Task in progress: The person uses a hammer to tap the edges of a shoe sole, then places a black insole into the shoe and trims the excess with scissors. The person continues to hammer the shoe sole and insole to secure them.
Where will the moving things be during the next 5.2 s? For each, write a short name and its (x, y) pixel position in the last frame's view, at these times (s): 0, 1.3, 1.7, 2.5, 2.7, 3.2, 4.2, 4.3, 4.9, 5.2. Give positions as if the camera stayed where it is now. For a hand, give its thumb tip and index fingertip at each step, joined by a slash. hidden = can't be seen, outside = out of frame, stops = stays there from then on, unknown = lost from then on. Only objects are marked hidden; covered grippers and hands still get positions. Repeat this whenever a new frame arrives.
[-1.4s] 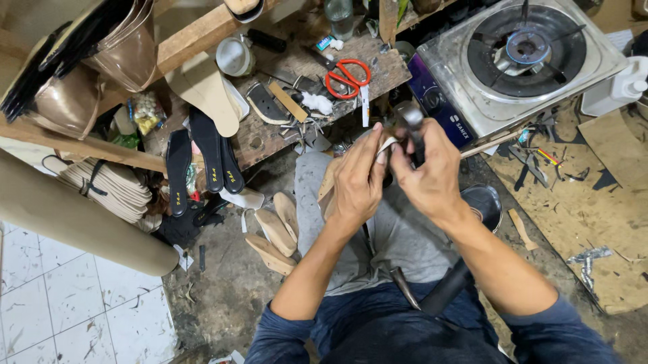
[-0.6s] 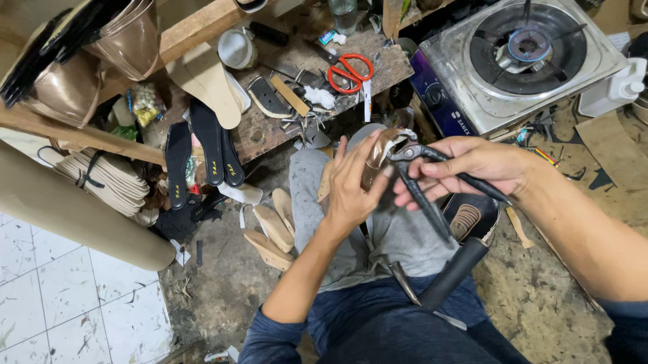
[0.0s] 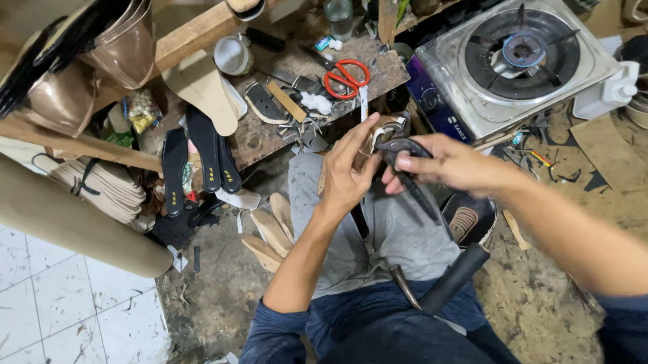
bronze shoe on a wooden last: (371, 158) (370, 165) (371, 163) (377, 172) (378, 174) (376, 176) (373, 178) (369, 178) stops
black-handled metal pincers: (412, 172) (412, 119) (415, 138) (440, 144) (426, 156) (423, 156) (415, 154) (405, 163) (404, 168) (406, 155)
left hand: (377, 156)/(375, 114) (381, 153)/(378, 113) (387, 150)/(382, 111) (379, 141)/(383, 119) (379, 143)/(383, 119) (379, 140)/(385, 120) (373, 142)/(383, 125) (372, 142)/(384, 127) (379, 141)/(393, 123) (373, 147)/(383, 128)
right hand: (398, 160)/(392, 171) (392, 137)/(411, 131) (428, 157)/(425, 144) (431, 162)/(430, 151) (427, 160)/(427, 149) (425, 158)/(426, 149) (422, 167)/(420, 150) (416, 168)/(417, 156) (406, 173)/(411, 160) (408, 166)/(412, 153)

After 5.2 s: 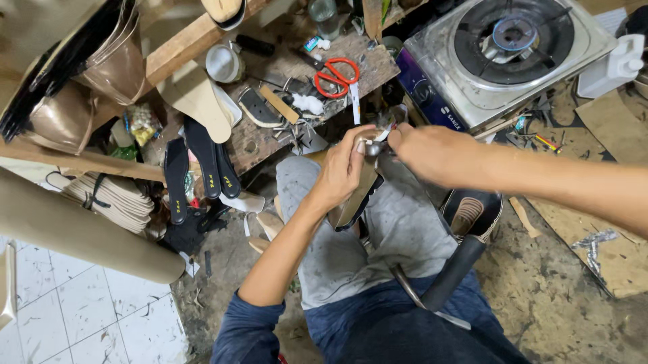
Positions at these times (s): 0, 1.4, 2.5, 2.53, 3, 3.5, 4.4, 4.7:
bronze shoe on a wooden last: (361, 179) (365, 198) (370, 198) (369, 199) (372, 204) (376, 208) stops
black-handled metal pincers: (393, 151) (391, 208) (395, 295) stops
cobbler's hammer with black handle: (449, 279) (449, 279) (520, 160) (529, 182) (402, 192) (406, 189) (398, 204) (395, 194)
left hand: (364, 144)/(373, 125) (365, 162)/(373, 136) (370, 173)/(372, 154) (370, 173)/(371, 154) (370, 174)/(364, 152) (373, 175)/(363, 150) (322, 150)/(373, 149) (320, 152)/(374, 148)
right hand: (401, 161)/(404, 147) (380, 225)/(392, 220) (463, 211)/(444, 184) (486, 221)/(450, 192) (385, 196)/(392, 175) (386, 198)/(394, 186) (395, 219)/(403, 199) (396, 212)/(405, 198)

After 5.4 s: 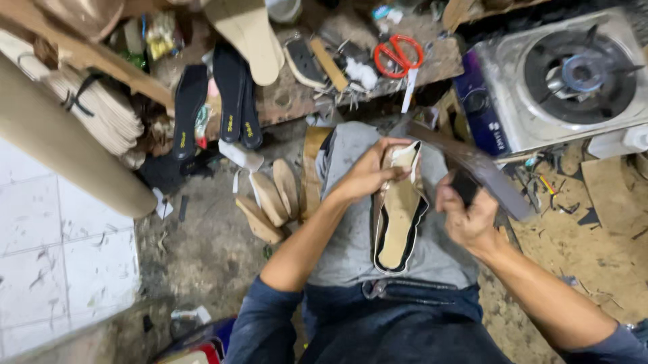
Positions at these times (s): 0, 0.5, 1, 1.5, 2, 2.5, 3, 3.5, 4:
bronze shoe on a wooden last: (399, 207) (399, 206) (391, 208) (361, 160) (358, 163) (366, 165) (367, 153) (373, 126) (380, 122)
black-handled metal pincers: (403, 292) (403, 292) (403, 292) (403, 292) (403, 292) (403, 292) (403, 292) (379, 287) (417, 221)
cobbler's hammer with black handle: (469, 180) (452, 169) (509, 176) (547, 155) (495, 169) (521, 179) (475, 272) (494, 306) (494, 306)
left hand: (404, 171)/(406, 144) (404, 172)/(407, 140) (396, 187)/(385, 169) (395, 164)/(401, 133) (394, 166)/(398, 134) (393, 157)/(392, 131) (389, 143)/(380, 116) (375, 114)/(344, 75) (381, 123)/(342, 90)
right hand: (434, 186)/(435, 178) (428, 177)/(433, 168) (483, 182)/(479, 176) (513, 155)/(493, 168) (455, 175)/(463, 160) (455, 177)/(460, 160) (453, 261)/(451, 253) (378, 304)/(385, 287) (398, 233)/(405, 223)

